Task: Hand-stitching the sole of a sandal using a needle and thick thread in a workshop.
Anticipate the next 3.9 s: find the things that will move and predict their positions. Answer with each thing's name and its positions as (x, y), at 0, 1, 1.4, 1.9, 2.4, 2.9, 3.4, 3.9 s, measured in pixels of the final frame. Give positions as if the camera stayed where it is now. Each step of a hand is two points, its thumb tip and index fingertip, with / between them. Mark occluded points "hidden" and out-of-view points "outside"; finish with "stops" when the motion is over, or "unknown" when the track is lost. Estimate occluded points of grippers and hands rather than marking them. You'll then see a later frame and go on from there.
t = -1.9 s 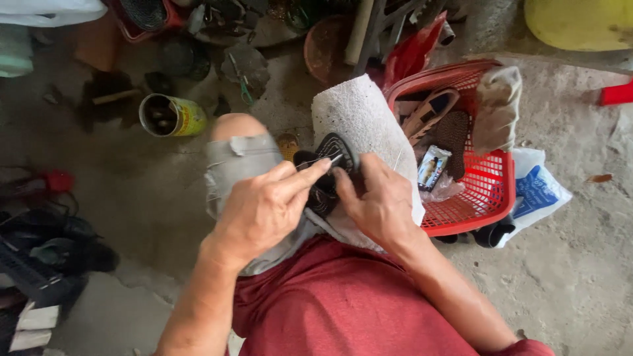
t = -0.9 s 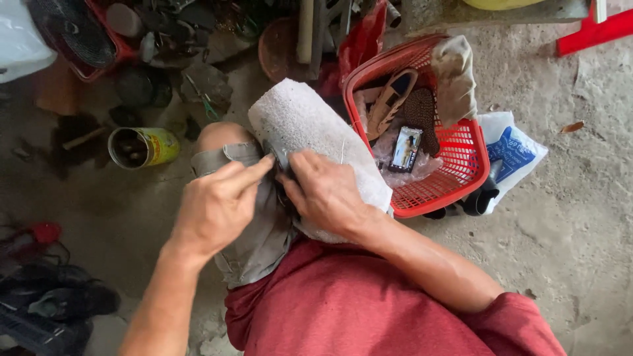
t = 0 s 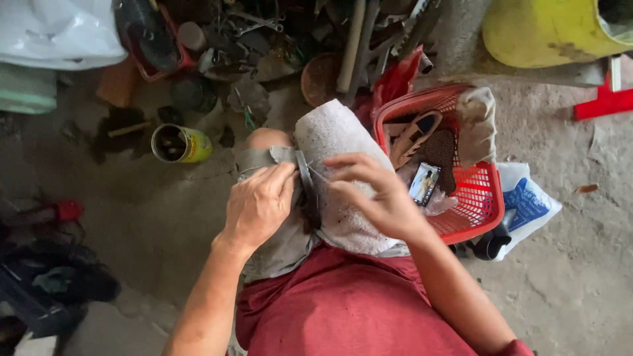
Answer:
black sandal with white stitching: (308, 190) (307, 200) (329, 178) (333, 176) (319, 182) (308, 191) stops
wooden-handled stitching awl: (309, 170) (310, 172) (311, 173) (329, 166) (315, 169) (307, 167) (310, 173) (308, 173)
thick white thread: (313, 166) (273, 193) (313, 170) (318, 170) (323, 170) (329, 169) (316, 175) (317, 175)
left hand: (292, 177)/(295, 177) (248, 195)/(247, 197) (299, 193)/(316, 173) (311, 183)/(329, 162) (299, 183)/(314, 164) (282, 181)/(292, 181) (285, 181)/(290, 185) (290, 183)/(294, 184)
right hand: (334, 183)/(329, 184) (311, 188)/(323, 161) (357, 175)/(355, 177) (354, 173)/(352, 181) (328, 183)/(338, 186) (352, 181)/(349, 176) (327, 190)/(322, 182) (340, 182)/(329, 177)

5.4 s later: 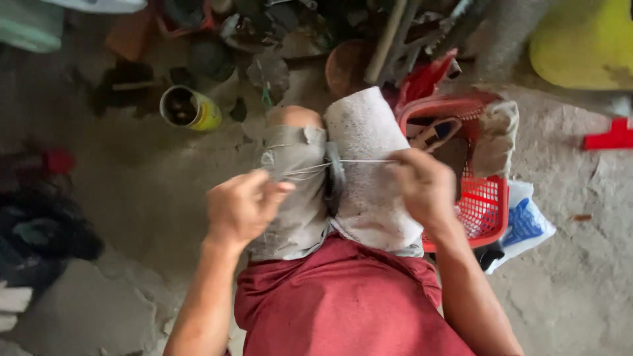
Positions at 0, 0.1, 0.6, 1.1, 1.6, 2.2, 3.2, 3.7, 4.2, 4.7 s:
black sandal with white stitching: (334, 178) (334, 178) (341, 175) (357, 165) (364, 163) (339, 177) (351, 166) (368, 166) (358, 165) (359, 165)
wooden-handled stitching awl: hidden (295, 176) (330, 169) (355, 162) (358, 163) (118, 265) (344, 198) (359, 171) (363, 168) (366, 164)
thick white thread: (351, 161) (359, 160) (327, 163) (343, 157) (348, 157) (267, 184) (275, 188) stops
left hand: (290, 185)/(264, 199) (305, 182)/(284, 198) (336, 172)/(334, 170) (350, 167)/(333, 184) (349, 171)/(347, 174) (103, 229)/(107, 248) (339, 184)/(355, 175) (343, 184)/(352, 160) (342, 191)/(362, 170) (342, 187)/(364, 167)
right hand: (403, 168)/(386, 159) (429, 165)/(409, 156) (341, 182)/(351, 153) (377, 171)/(381, 178) (381, 171)/(382, 178) (403, 158)/(408, 174) (358, 190)/(369, 163) (377, 179)/(386, 184) (381, 176)/(383, 178) (379, 177)/(382, 179)

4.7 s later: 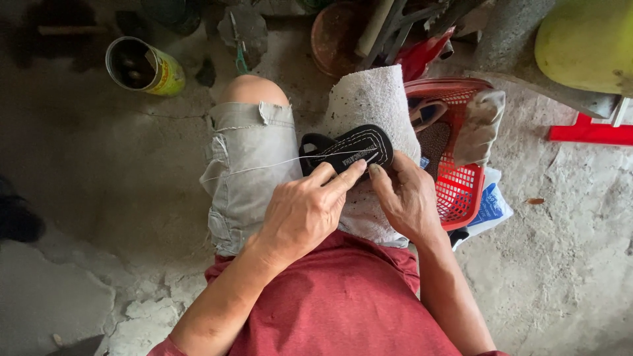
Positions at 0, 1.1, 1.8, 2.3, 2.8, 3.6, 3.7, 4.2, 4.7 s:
black sandal with white stitching: (352, 153) (335, 164) (335, 165) (336, 167) (329, 170) (340, 158) (345, 155) (342, 157) (355, 155)
wooden-handled stitching awl: (368, 159) (341, 153) (341, 158) (343, 162) (251, 167) (330, 167) (339, 165) (343, 177) (354, 162)
thick white thread: (295, 159) hidden (359, 165) (355, 162) (302, 158) (332, 158) (341, 157) (339, 169) (345, 158)
left hand: (339, 184)/(365, 162) (319, 170)/(344, 153) (324, 164)/(326, 166) (339, 165)/(332, 166) (283, 178)/(238, 186) (336, 174)/(329, 159) (344, 169)/(345, 165) (346, 193)/(326, 215) (342, 160)/(341, 159)
right hand: (376, 170)/(377, 171) (343, 175)/(358, 173) (392, 187)/(384, 186) (368, 176)/(358, 146) (364, 166)/(357, 151) (353, 172)/(364, 174) (356, 169)/(365, 176) (358, 164)/(368, 175) (365, 165)/(374, 175)

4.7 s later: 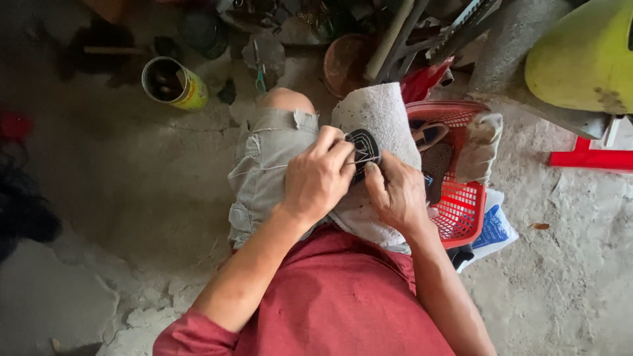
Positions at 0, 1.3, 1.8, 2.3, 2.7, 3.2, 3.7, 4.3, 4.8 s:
black sandal with white stitching: (361, 156) (344, 159) (348, 158) (353, 158) (356, 159) (371, 163) (376, 158) (358, 159) (357, 151)
wooden-handled stitching awl: (360, 161) (338, 184) (337, 187) (350, 186) (358, 185) (361, 181) (390, 158) (368, 152) (365, 148)
thick white thread: (351, 158) (377, 156) (379, 165) (274, 167) (274, 167) (274, 167) (274, 167) (274, 167) (324, 161)
left hand: (349, 160)/(348, 159) (333, 175)/(339, 149) (342, 172)/(359, 161) (349, 172)/(368, 162) (354, 174)/(373, 161) (349, 184)/(366, 155) (364, 177)/(390, 161) (339, 167)/(371, 152) (342, 163)/(369, 145)
right hand: (370, 166)/(378, 177) (386, 164)/(396, 139) (456, 151)/(448, 172) (364, 183)/(384, 187) (367, 178)/(387, 192) (394, 171)/(390, 174) (389, 171)/(387, 170) (367, 168)/(379, 171) (365, 165)/(374, 174)

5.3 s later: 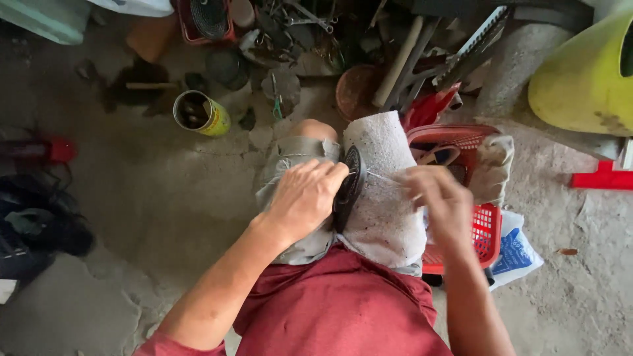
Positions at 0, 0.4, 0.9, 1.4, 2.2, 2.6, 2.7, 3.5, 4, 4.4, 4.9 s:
black sandal with white stitching: (347, 186) (351, 187) (352, 186) (346, 189) (348, 186) (353, 176) (355, 178) (363, 175) (353, 187) (353, 187) (355, 181)
wooden-handled stitching awl: (354, 173) (355, 174) (359, 174) (363, 175) (352, 179) (347, 181) (353, 178) (361, 178) (356, 187) (351, 194) (345, 202)
thick white thread: (381, 177) (373, 174) (373, 173) (369, 177) (367, 175) (340, 175) (345, 175) (341, 172) (284, 186) (321, 180) (340, 183)
left hand: (331, 180)/(342, 182) (346, 176)/(350, 177) (346, 175)/(351, 178) (355, 179)/(336, 183) (308, 167)/(319, 202) (356, 181)/(354, 178) (355, 182)/(354, 183) (355, 176)/(354, 175) (192, 205)/(191, 233) (207, 196)/(205, 192) (342, 187)/(357, 181)
right hand: (410, 177)/(407, 179) (380, 180)/(379, 172) (380, 179)/(376, 165) (380, 190)/(375, 156) (407, 182)/(402, 163) (358, 185)/(368, 164) (359, 182)/(367, 175) (377, 177)/(384, 195) (385, 174)/(389, 189) (402, 175)/(409, 163) (420, 178)/(406, 200)

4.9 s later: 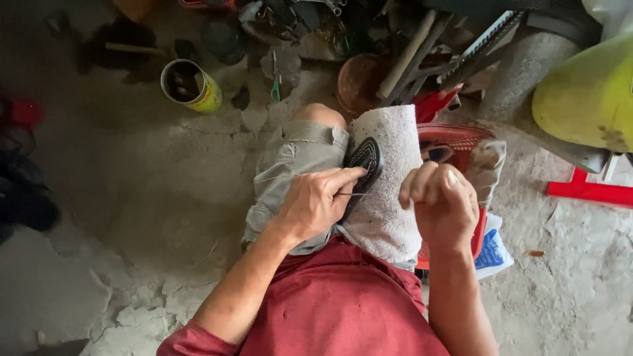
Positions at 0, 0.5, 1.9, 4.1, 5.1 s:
black sandal with white stitching: (362, 173) (369, 166) (425, 237) (390, 255) (325, 246)
wooden-handled stitching awl: (354, 195) (361, 191) (372, 188) (367, 185) (323, 175)
thick white thread: (391, 178) (285, 179) stops
left hand: (352, 179)/(368, 174) (361, 175)/(378, 171) (396, 201)/(388, 215) (340, 196)/(368, 184) (318, 174)/(324, 177)
right hand: (438, 177)/(420, 197) (369, 186)/(390, 194) (408, 240)/(436, 205) (385, 240)/(399, 206) (429, 189)/(440, 183)

